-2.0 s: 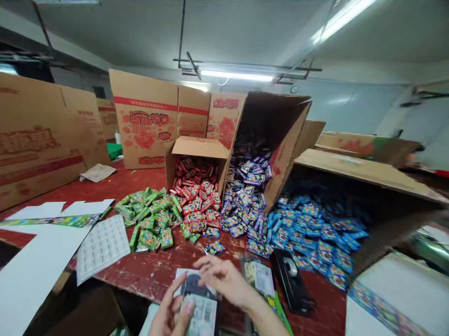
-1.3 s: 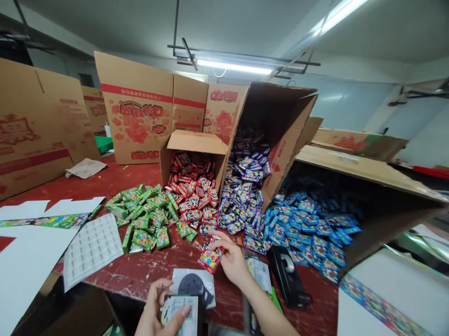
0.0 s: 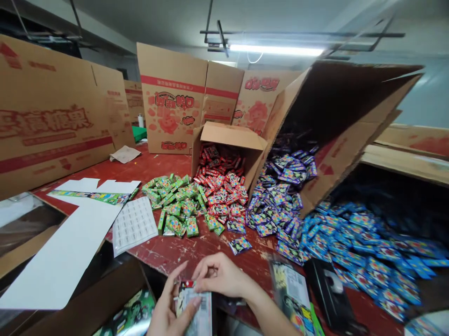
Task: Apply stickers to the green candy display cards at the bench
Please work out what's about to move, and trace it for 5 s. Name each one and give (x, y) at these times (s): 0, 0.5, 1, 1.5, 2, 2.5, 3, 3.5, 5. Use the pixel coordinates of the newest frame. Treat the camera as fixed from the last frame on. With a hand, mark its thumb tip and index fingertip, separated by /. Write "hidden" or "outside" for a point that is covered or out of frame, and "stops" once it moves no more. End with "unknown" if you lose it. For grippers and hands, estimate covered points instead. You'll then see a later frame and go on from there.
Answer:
green and black candy display pouch: (194, 317) (194, 315) (213, 329) outside outside outside outside outside (270, 287)
green candy packet: hidden (191, 224) (211, 258) (223, 284) (218, 297) (226, 309) (221, 303) hidden hidden
left hand: (197, 294)/(186, 269) (198, 291)/(191, 288) (215, 298)/(203, 290) (223, 317)/(202, 266) (217, 312)/(210, 280) (218, 320)/(212, 298) (214, 316)/(207, 297) (212, 310)/(203, 289) (205, 297)/(206, 291)
right hand: (197, 287)/(200, 282) (194, 233)/(191, 220) (226, 260)/(223, 252) (230, 284)/(223, 269) (230, 302)/(225, 291) (238, 335)/(241, 309) (233, 335)/(239, 306) (229, 310)/(228, 300) (267, 249)/(268, 244)

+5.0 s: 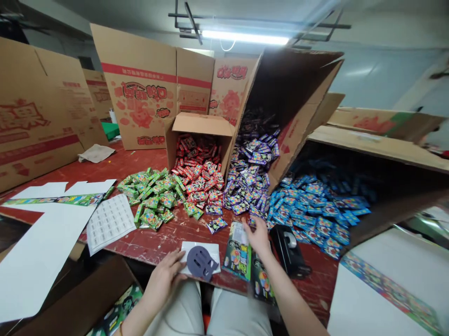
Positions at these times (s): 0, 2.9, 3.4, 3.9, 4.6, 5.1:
sheet of oval stickers: (110, 222) (118, 220) (113, 208) (209, 291) (212, 306) (210, 312)
left hand: (187, 273)/(188, 268) (136, 227)/(132, 223) (95, 234)/(102, 224) unknown

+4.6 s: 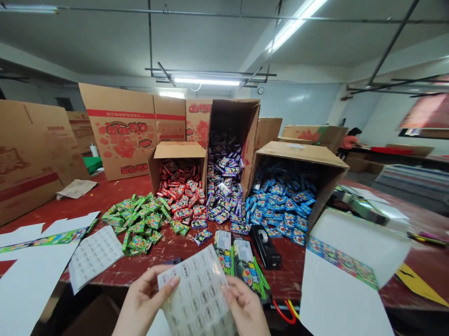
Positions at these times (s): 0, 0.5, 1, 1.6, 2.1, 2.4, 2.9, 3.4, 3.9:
sheet of oval stickers: (197, 299) (195, 303) (197, 312) (194, 318) (199, 311) (197, 307) (197, 308) (196, 311) (193, 312)
left hand: (174, 277)/(171, 269) (182, 294)/(171, 270) (175, 266)/(186, 258) (193, 291)/(190, 289) (186, 278)/(171, 307) (186, 277)/(186, 288) (181, 278)/(176, 302) (191, 281)/(192, 286) (189, 277)/(191, 284)
right hand: (225, 286)/(222, 273) (213, 287)/(206, 274) (218, 283)/(209, 284) (208, 289)/(213, 289) (217, 274)/(220, 295) (216, 278)/(218, 290) (218, 269)/(224, 289) (211, 274)/(215, 286) (210, 274)/(214, 287)

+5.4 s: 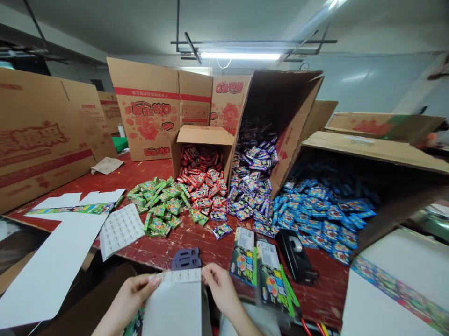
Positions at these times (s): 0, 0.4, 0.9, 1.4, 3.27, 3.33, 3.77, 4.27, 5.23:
green and black candy display pouch: (244, 256) (244, 256) (244, 256) (244, 256) hidden hidden (220, 293) outside (244, 298)
sheet of oval stickers: (173, 304) (148, 286) (183, 277) (183, 281) (185, 286) stops
round purple plastic stand: (186, 259) (186, 260) (197, 263) (194, 266) stops
left hand: (161, 277)/(159, 291) (133, 270)/(136, 273) (183, 248)/(179, 254) (180, 248)/(179, 248) unknown
right hand: (204, 267)/(204, 275) (198, 271)/(192, 249) (205, 282)/(202, 254) (212, 251)/(209, 247) (256, 259)/(280, 253) (257, 259)/(281, 252) (252, 313)/(270, 280) (237, 282)/(242, 246) (263, 253)/(259, 236)

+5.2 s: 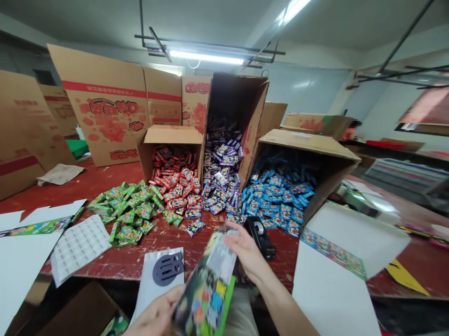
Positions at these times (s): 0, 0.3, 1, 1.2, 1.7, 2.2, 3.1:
green and black candy display pouch: (207, 285) (178, 284) (186, 322) (185, 321) (189, 327) (195, 325) (198, 324)
left hand: (175, 317)/(199, 292) (172, 271)/(168, 259) (183, 287)/(176, 281) (181, 288)/(167, 265) (190, 295)/(188, 289) (186, 275)/(191, 282) (207, 291)/(196, 281)
right hand: (227, 241)/(226, 226) (222, 296)/(218, 267) (205, 288)/(222, 260) (201, 286)/(225, 251) (200, 286)/(212, 251) (205, 275)/(212, 249) (200, 266)/(207, 269)

